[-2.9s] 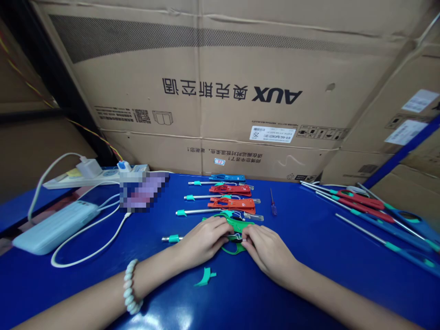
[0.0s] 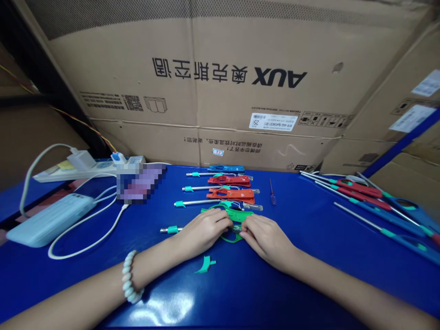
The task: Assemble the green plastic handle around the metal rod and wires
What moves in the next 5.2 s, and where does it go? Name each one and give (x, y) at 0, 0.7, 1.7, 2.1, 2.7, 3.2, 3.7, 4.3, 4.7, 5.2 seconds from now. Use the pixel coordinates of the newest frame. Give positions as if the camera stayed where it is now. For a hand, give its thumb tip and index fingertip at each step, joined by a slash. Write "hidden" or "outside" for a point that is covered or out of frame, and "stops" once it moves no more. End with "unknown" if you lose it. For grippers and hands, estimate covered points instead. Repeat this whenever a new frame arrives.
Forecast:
small teal plastic trigger: (206, 264) (206, 264) (221, 247) (229, 231) (222, 244) (224, 244) (227, 229) (231, 229) (234, 228) (234, 230)
left hand: (229, 226)/(233, 229) (219, 235)/(218, 237) (216, 248)/(223, 251) (226, 231)/(235, 234) (227, 248)/(227, 248) (219, 238)/(219, 247) (225, 227)/(228, 228) (229, 229)/(232, 227) (234, 226)/(236, 227) (235, 226)/(236, 227)

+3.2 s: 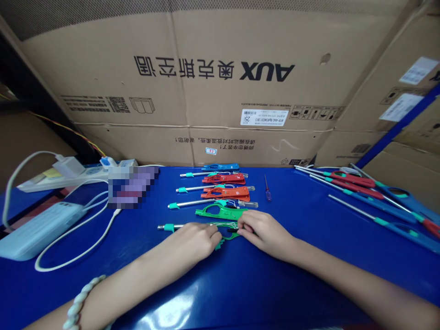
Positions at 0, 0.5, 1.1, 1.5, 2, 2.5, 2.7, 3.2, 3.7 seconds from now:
small teal plastic trigger: (219, 244) (221, 229) (226, 229) stops
left hand: (213, 238)/(214, 248) (218, 226)/(223, 228) (223, 228)/(226, 227) (227, 226)/(230, 226) (229, 225)/(230, 226) (227, 222)/(224, 225) (227, 225)/(225, 227) (226, 227)/(226, 230) (220, 225)/(230, 228)

